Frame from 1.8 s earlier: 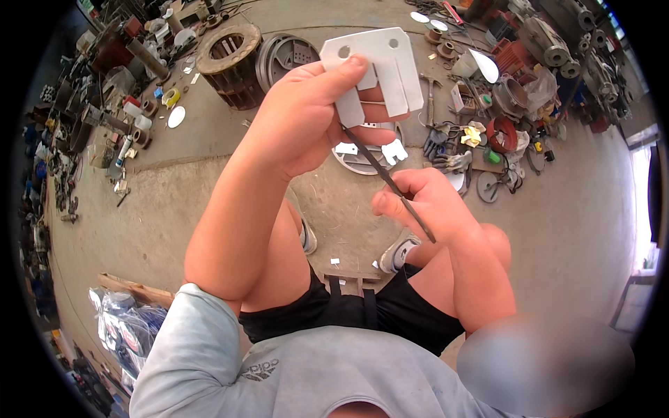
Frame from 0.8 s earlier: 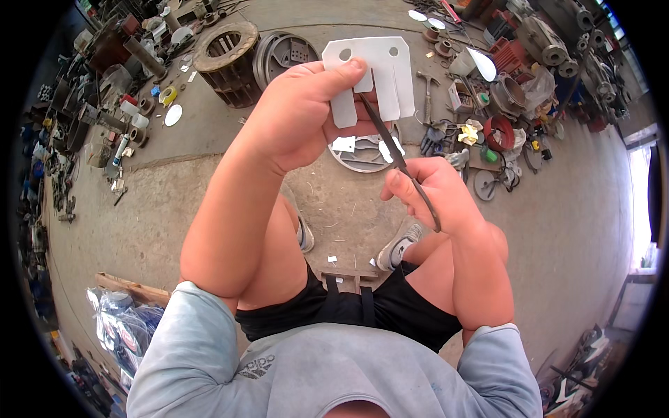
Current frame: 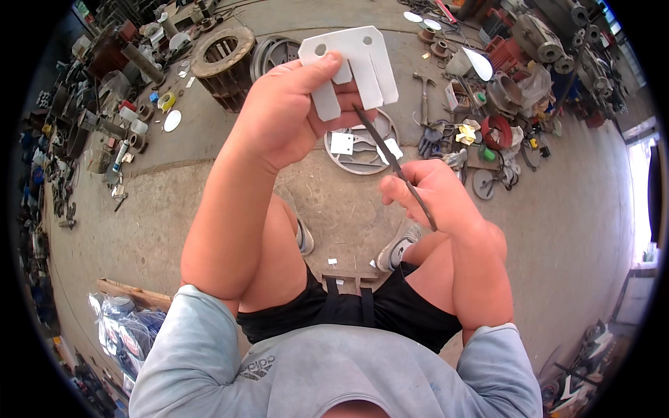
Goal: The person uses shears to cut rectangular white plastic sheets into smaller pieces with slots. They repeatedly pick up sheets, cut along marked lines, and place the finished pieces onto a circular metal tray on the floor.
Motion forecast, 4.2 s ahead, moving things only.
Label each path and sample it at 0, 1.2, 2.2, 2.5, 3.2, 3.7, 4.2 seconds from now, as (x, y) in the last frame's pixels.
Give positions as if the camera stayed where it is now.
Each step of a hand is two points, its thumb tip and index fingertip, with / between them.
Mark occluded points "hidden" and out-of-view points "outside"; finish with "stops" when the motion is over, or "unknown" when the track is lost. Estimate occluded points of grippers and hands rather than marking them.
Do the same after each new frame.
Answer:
dark metal shears: (395, 166) (403, 162) (428, 128) (451, 118) (436, 226) (549, 242) (415, 97)
slotted white plastic sheet: (349, 67) (329, 65) (310, 64) (310, 66) (308, 72) (307, 78) (342, 114)
left hand: (332, 53)/(361, 65) (310, 49)/(338, 56) (306, 59)/(315, 62) (329, 129)/(329, 129) (357, 136)/(353, 134) (305, 73)/(305, 75) (337, 108)/(337, 111)
right hand: (379, 179)/(392, 202) (387, 170)/(397, 198) (418, 128)/(416, 160) (435, 115)/(422, 140) (424, 226)/(402, 232) (543, 223)/(524, 231) (401, 94)/(404, 106)

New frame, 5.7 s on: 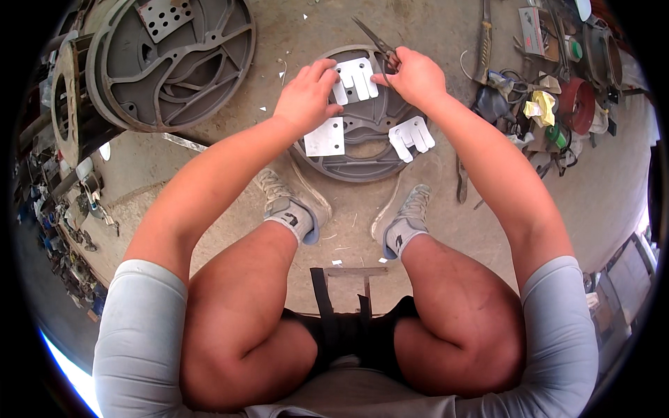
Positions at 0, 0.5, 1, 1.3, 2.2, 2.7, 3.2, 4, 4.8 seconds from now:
dark metal shears: (385, 51) (384, 52) (384, 52) (384, 52) (385, 51) (385, 51) (385, 50) (385, 50) (402, 90)
left hand: (336, 107)/(336, 81) (335, 108)/(335, 82) (335, 107)/(335, 83) (334, 107)/(336, 84) (335, 107)/(335, 84) (333, 106)/(335, 85) (330, 102)/(336, 83) (328, 91)/(348, 79) (333, 87)/(360, 70)
right hand: (375, 79)/(399, 67) (374, 80)/(398, 67) (374, 80)/(398, 67) (375, 81)/(398, 67) (375, 80)/(397, 67) (374, 81)/(398, 67) (373, 80)/(398, 65) (374, 80)/(398, 66) (392, 104)/(430, 102)

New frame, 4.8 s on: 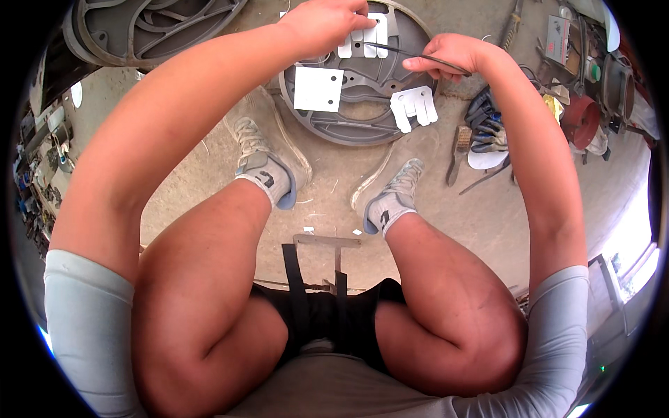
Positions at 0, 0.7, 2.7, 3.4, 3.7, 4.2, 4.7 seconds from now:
dark metal shears: (416, 55) (419, 49) (430, 39) (440, 94) (468, 131) (474, 124) (467, 124)
slotted white plastic sheet: (363, 36) (363, 36) (363, 36) (370, 36) (374, 36) (430, 118) (434, 131)
left hand: (339, 38)/(374, 25) (340, 36)/(375, 25) (338, 36)/(373, 25) (339, 33)/(374, 19) (340, 42)/(353, 20) (395, 100)/(395, 81) (313, 117)/(326, 65)
right hand: (403, 67)/(442, 75) (404, 63)/(443, 68) (420, 59)/(451, 60) (430, 107)/(453, 117) (455, 125)/(447, 141) (464, 120)/(454, 137) (455, 120)/(447, 135)

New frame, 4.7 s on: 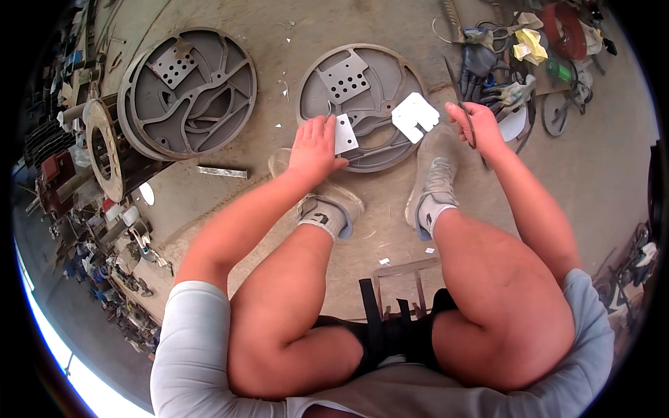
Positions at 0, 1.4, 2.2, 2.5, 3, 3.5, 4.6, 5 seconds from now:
dark metal shears: (461, 102) (434, 3) (466, 29) (446, 54) (402, 62) (386, 68) (374, 46) (358, 49)
square white sheet with two holes: (340, 135) (311, 59) (355, 120) (335, 111) (348, 114) (355, 115) (358, 80) (347, 83)
left hand: (343, 159)/(332, 116) (315, 58)/(354, 36) (316, 90)/(359, 73) (309, 92)/(343, 81) (287, 91)/(299, 90) (336, 112)/(334, 120) (330, 107)/(322, 105) (327, 96)/(305, 71)
right hand: (447, 105)/(453, 122) outside (459, 13)/(416, 26) (403, 52)/(389, 60) (363, 91)/(369, 83) (367, 94)/(371, 87) (366, 67)/(371, 57) (353, 70)/(358, 60)

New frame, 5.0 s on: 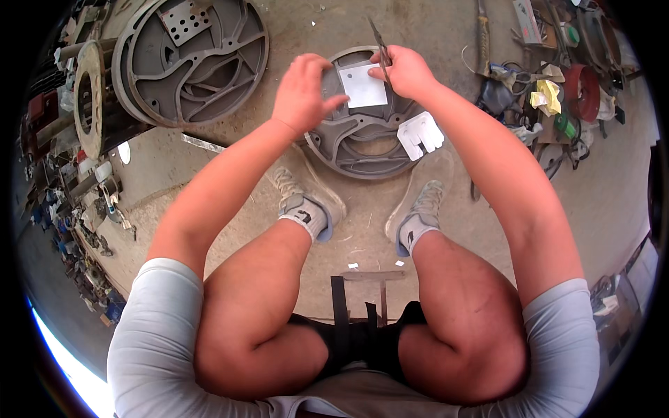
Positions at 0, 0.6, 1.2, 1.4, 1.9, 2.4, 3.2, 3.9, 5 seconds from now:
dark metal shears: (383, 53) (399, 38) (388, 48) (387, 47) (388, 48) (402, 66) hidden hidden outside
square white sheet with two holes: (364, 86) (363, 82) (362, 82) (363, 82) (362, 81) (368, 87) outside outside outside
left hand: (339, 93)/(324, 61) (354, 106)/(345, 78) (348, 106)/(344, 78) (347, 107)/(343, 79) (347, 105)/(343, 79) (350, 114)/(352, 78) unknown
right hand: (371, 73)/(379, 63) (388, 65)/(403, 58) (382, 77)/(399, 63) (382, 77)/(399, 62) (381, 77)/(400, 64) (374, 83)/(390, 73) unknown

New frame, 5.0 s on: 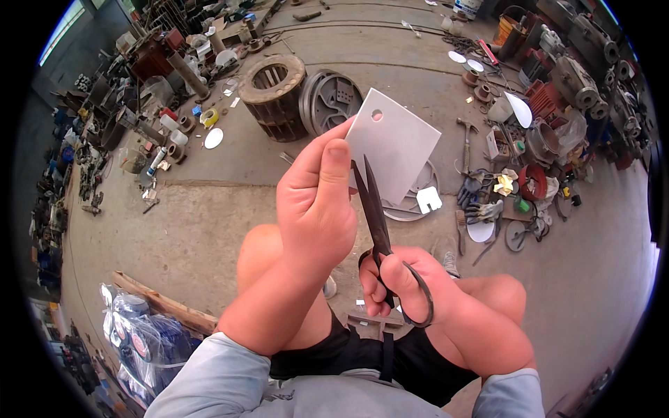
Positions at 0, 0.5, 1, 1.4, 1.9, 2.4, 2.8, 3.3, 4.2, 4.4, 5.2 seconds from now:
dark metal shears: (383, 246) (386, 242) (399, 243) (403, 245) (400, 247) (408, 245) (413, 244) (419, 245) (411, 228) (414, 229) (437, 238)
square white sheet with two holes: (390, 144) (395, 147) (413, 145) (420, 149) (401, 143) (422, 157) (417, 163) (413, 170) (410, 167) (413, 174) (418, 195)
left hand: (336, 143)/(361, 120) (333, 150)/(353, 116) (354, 153)/(372, 147) (354, 157)/(363, 173) (359, 162)/(353, 181) (352, 153)/(366, 176) (352, 154)/(357, 178) (355, 151)/(356, 177) (366, 165)/(398, 154) (368, 167)/(399, 157) (386, 182)/(406, 165)
right hand: (383, 257)/(370, 290) (376, 262)/(371, 280) (396, 265)/(383, 284) (403, 267)/(384, 284) (412, 265)/(387, 290) (401, 266)/(390, 281) (403, 268)/(400, 281) (406, 266)/(408, 281) (420, 249)/(394, 275) (423, 256)/(393, 274) (445, 270)/(418, 276)

